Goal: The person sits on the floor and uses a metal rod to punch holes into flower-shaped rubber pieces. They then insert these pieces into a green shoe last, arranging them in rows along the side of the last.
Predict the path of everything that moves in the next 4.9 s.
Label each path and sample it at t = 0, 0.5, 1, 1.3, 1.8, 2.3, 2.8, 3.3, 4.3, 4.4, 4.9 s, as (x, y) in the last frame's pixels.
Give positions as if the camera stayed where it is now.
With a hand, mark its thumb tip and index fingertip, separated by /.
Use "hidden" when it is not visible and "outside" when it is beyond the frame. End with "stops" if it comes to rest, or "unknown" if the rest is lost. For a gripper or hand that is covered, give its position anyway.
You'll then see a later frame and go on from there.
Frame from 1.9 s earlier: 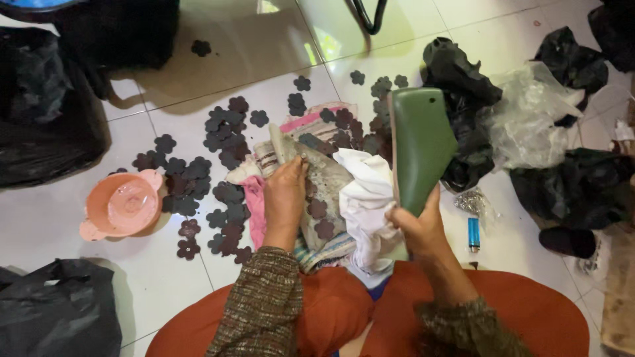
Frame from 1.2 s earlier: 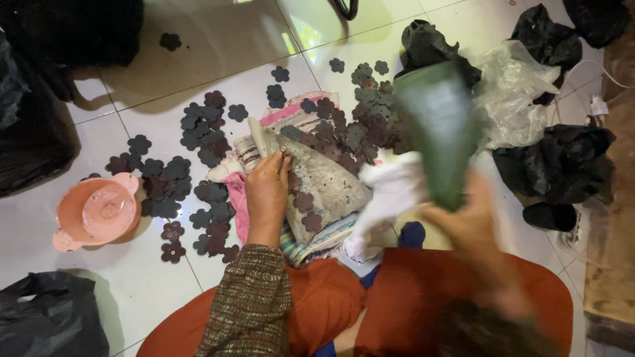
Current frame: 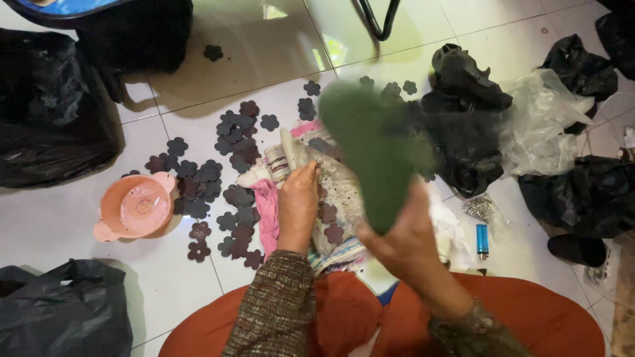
green shoe last: (375, 154) (496, 127) (379, 185) (351, 203) (351, 203) (382, 187) (384, 186) (384, 186) (368, 206) (368, 206) (402, 187)
long metal nail: (316, 165) (315, 164) (313, 165) (312, 166) (261, 170) (305, 185) (318, 185) (328, 187) hidden hidden (338, 186)
left hand: (318, 166)/(315, 157) (316, 168)/(316, 156) (318, 165)/(316, 160) (318, 165)/(315, 161) (265, 159)/(270, 151) (318, 186)/(317, 178) (327, 187)/(324, 179) (332, 192)/(330, 184) (330, 202)/(334, 196) (327, 199)/(332, 200) (339, 195)/(339, 182)
right hand: (358, 230)/(385, 170) (374, 221)/(420, 173) (378, 246)/(406, 181) (362, 255)/(381, 197) (360, 255)/(380, 198) (378, 241)/(403, 196) (378, 240)/(406, 196) (378, 240)/(405, 195) (378, 270)/(400, 204) (379, 271)/(400, 202) (399, 264)/(434, 205)

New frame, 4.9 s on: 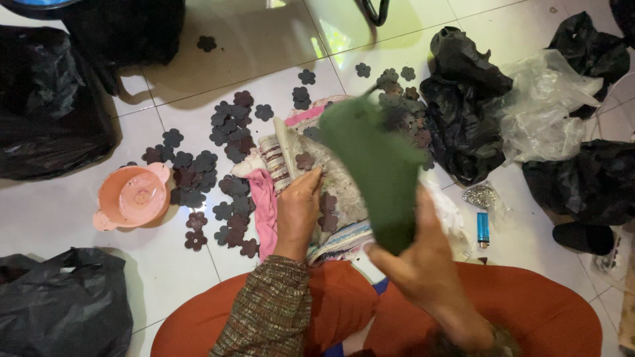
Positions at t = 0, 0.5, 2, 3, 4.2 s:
green shoe last: (377, 169) (361, 178) (351, 203) (387, 181) (365, 215)
long metal nail: (319, 171) (320, 174) (264, 176) (326, 185) hidden
left hand: (321, 180)/(321, 167) (319, 178)/(321, 166) (263, 170)/(265, 162) (332, 189)/(332, 179) (333, 208)/(335, 205)
right hand: (373, 245)/(410, 186) (366, 250)/(400, 183) (358, 258)/(379, 199) (374, 235)/(393, 198) (373, 275)/(400, 212)

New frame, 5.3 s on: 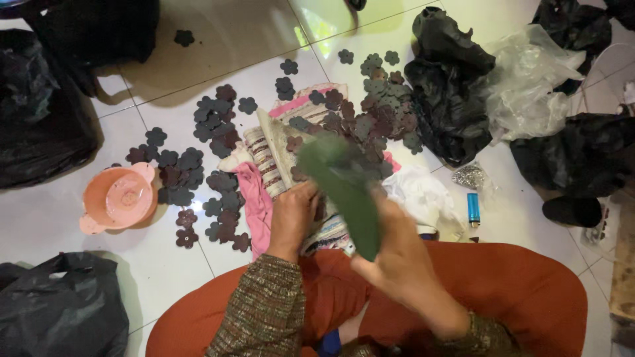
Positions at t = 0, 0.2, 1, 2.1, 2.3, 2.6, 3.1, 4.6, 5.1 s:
green shoe last: (347, 190) (363, 190) (361, 207) (374, 197) (374, 199) (372, 198) (431, 199) (395, 206) (380, 232)
long metal nail: hidden (320, 185) (288, 188) (319, 200) (320, 202) (331, 206) (328, 206) (330, 212) (327, 212)
left hand: (318, 190)/(316, 191) (320, 190)/(318, 188) (291, 183)/(298, 177) (323, 206)/(324, 198) (323, 208)/(325, 199) (328, 216)/(332, 204) (326, 215)/(331, 202) (327, 221)/(328, 216) (325, 219)/(326, 212)
right hand: (358, 259)/(376, 203) (368, 259)/(393, 192) (364, 267)/(385, 209) (371, 255)/(397, 205) (371, 257)/(396, 207) (373, 259)/(397, 209) (387, 277)/(425, 213) (397, 297)/(443, 225) (391, 302)/(410, 227)

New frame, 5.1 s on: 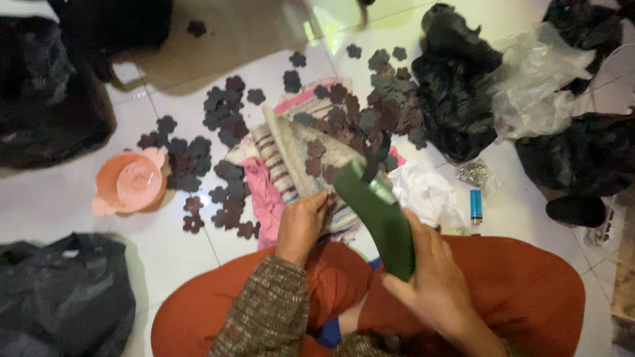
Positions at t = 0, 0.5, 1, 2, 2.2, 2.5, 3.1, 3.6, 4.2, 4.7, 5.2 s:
green shoe last: (379, 216) (373, 228) (421, 171) (411, 182) stops
long metal nail: (328, 196) (318, 189) (268, 182) (229, 143) (222, 141) (231, 139) (232, 134) (182, 126) (107, 134) (41, 158) (56, 154)
brown rubber flower piece: (330, 174) (330, 174) (330, 174) (324, 178) (310, 181) (313, 180) (302, 134) (298, 143) hidden hidden hidden
brown rubber flower piece: (325, 201) (325, 201) (325, 201) (325, 201) (324, 200) (331, 198) (320, 153) (314, 165) hidden hidden hidden
left hand: (326, 203)/(327, 196) (321, 192)/(319, 190) (268, 179)/(278, 171) (231, 141)/(236, 131) (221, 141)/(227, 131) (232, 137)/(237, 126) (232, 132)/(237, 123) (181, 126)/(184, 116) (109, 133)/(110, 119) (42, 155)/(36, 143) (58, 153)/(56, 140)
right hand: (387, 280)/(408, 209) (383, 287)/(388, 217) (389, 219)/(429, 176) (317, 192)/(321, 183) (315, 201)/(307, 174) (312, 197)/(315, 187) (303, 146)/(309, 132) (298, 163)/(300, 143) (301, 108)/(308, 77) (211, 193)/(200, 176) (256, 164)/(253, 154)

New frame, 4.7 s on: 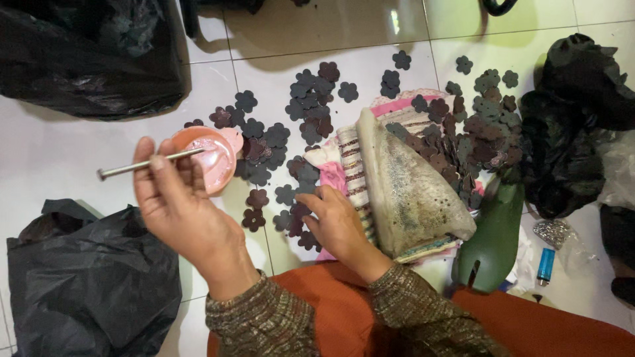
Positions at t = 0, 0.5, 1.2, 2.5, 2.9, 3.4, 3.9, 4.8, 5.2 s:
long metal nail: (151, 163) (168, 159) (202, 154) (247, 146) stops
brown rubber flower piece: hidden (357, 187) (394, 179) (397, 183) (409, 171) (391, 170) stops
brown rubber flower piece: hidden (359, 188) (406, 179) hidden (414, 205) (411, 205) (405, 211) (401, 198) (397, 193)
left hand: (155, 161)/(146, 140) (173, 161)/(169, 139) (205, 153)/(204, 132) (250, 145)/(253, 129) stops
right hand: (306, 218)/(300, 197) (368, 198)/(366, 185) (409, 184)/(416, 175) (407, 193)/(407, 165) (419, 175)/(418, 167) (418, 206)/(423, 187) (420, 203)/(416, 195) (411, 200)/(408, 192) (407, 190)/(411, 183)

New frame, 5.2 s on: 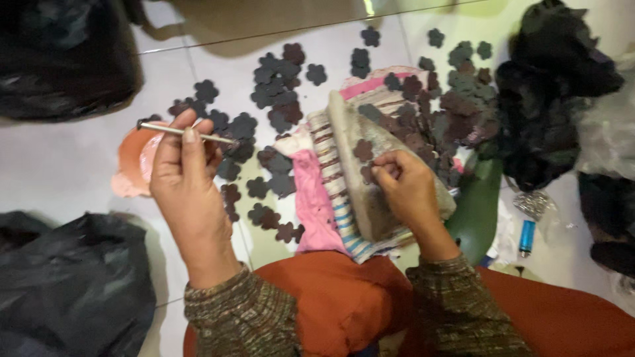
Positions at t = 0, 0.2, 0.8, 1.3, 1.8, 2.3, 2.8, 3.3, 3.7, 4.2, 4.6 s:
long metal nail: (187, 133) (158, 137) (118, 146) (136, 147) (149, 148) (150, 147) (146, 146) (151, 140) (158, 139) (168, 140) (175, 133)
brown rubber flower piece: hidden hidden (274, 184) (354, 214) (379, 200) (375, 198) stops
left hand: (190, 132)/(194, 115) (158, 135)/(164, 115) (115, 146)/(118, 123) (136, 145)/(137, 126) (149, 145)/(153, 125) (151, 146)/(155, 128) (146, 143)/(149, 124) (148, 137)/(154, 118) (158, 136)/(164, 117) (168, 137)/(173, 118) (176, 131)/(183, 113)
right hand: (376, 169)/(380, 162) (372, 166)/(381, 156) (270, 192)/(277, 178) (362, 225)/(362, 228) (387, 208)/(391, 208) (383, 215)/(381, 205) (274, 193)/(276, 176) (268, 179)/(263, 159) (279, 190)/(281, 191) (263, 183)/(267, 165) (268, 187)/(273, 183)

